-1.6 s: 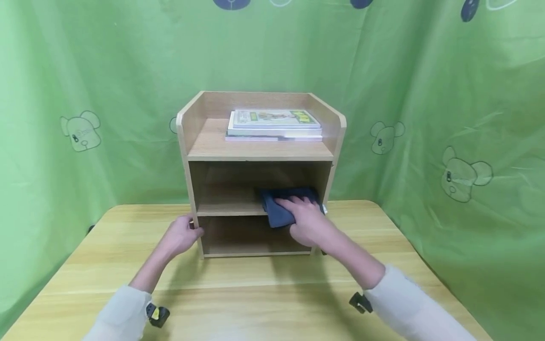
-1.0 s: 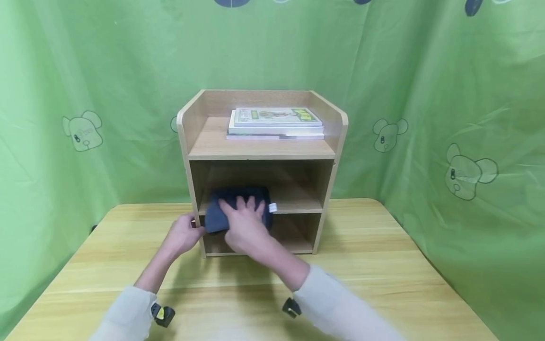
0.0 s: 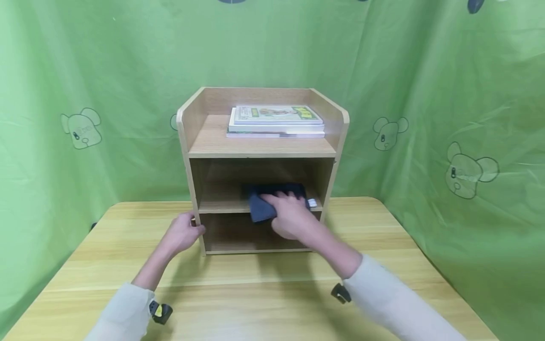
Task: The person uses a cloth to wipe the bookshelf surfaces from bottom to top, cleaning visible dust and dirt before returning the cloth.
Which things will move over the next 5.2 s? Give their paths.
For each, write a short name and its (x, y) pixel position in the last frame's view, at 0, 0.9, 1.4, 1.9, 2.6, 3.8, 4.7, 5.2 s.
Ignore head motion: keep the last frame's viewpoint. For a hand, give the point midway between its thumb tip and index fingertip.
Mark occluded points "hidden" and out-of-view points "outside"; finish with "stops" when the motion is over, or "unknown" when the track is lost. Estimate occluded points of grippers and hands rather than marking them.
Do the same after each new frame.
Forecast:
dark blue cloth: (275, 201) (268, 199) (225, 199) (214, 202) (204, 180) (219, 201) (204, 174) (195, 176)
right hand: (283, 207) (274, 206) (226, 213) (218, 204) (215, 181) (222, 216) (217, 177) (211, 176)

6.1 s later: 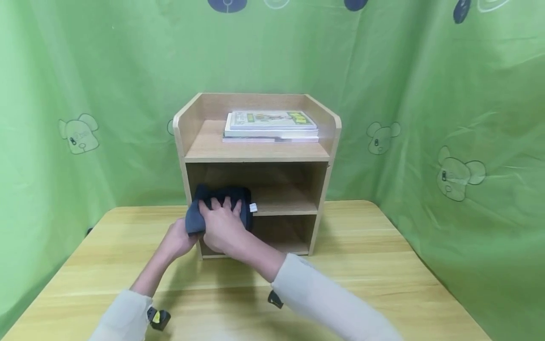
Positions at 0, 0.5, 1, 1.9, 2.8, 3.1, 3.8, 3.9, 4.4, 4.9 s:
dark blue cloth: (218, 201) (245, 197) (253, 199) (257, 204) stops
left hand: (215, 225) (215, 227) (215, 227) (215, 226) (215, 226) (215, 226) (214, 228) (212, 232) (244, 211) (285, 211)
right hand: (219, 215) (250, 205) (256, 205) (299, 182) (328, 206) (325, 211) stops

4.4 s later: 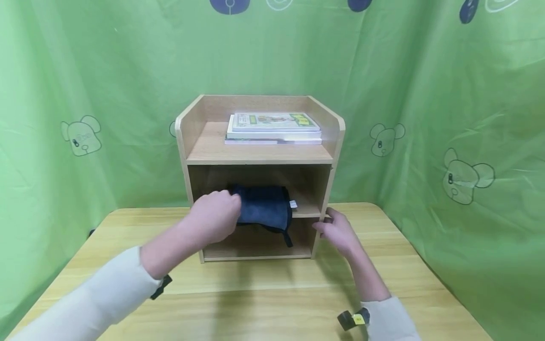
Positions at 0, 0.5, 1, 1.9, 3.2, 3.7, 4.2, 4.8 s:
dark blue cloth: (260, 206) (260, 204) (260, 202) (294, 201) (299, 197) (299, 199) (318, 182) (325, 179)
left hand: (246, 214) (288, 214) (287, 213) (321, 212) (325, 209) (326, 214) (335, 188) (338, 191)

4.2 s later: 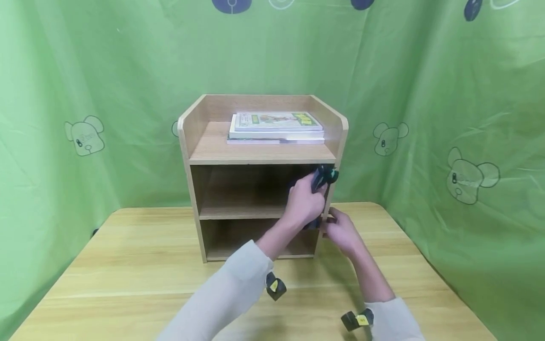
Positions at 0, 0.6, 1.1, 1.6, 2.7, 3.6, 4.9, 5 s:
dark blue cloth: (320, 182) (328, 179) (310, 195) (313, 205) (332, 181) (249, 148) (300, 152) (301, 152)
left hand: (338, 188) (341, 191) (334, 207) (337, 213) (345, 187) (283, 152) (333, 157) (337, 156)

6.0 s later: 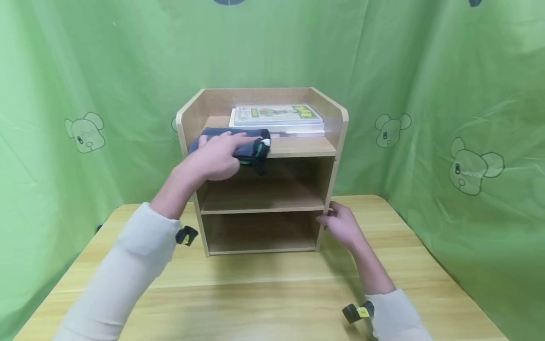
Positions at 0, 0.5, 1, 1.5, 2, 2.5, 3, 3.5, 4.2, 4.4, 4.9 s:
dark blue cloth: (230, 144) (235, 146) (292, 146) (295, 145) (242, 145) (225, 144) (284, 144) (300, 145) (225, 145) (222, 145) (234, 108)
left hand: (261, 150) (272, 150) (328, 150) (330, 150) (276, 150) (259, 149) (319, 151) (335, 151) (258, 152) (253, 151) (238, 119)

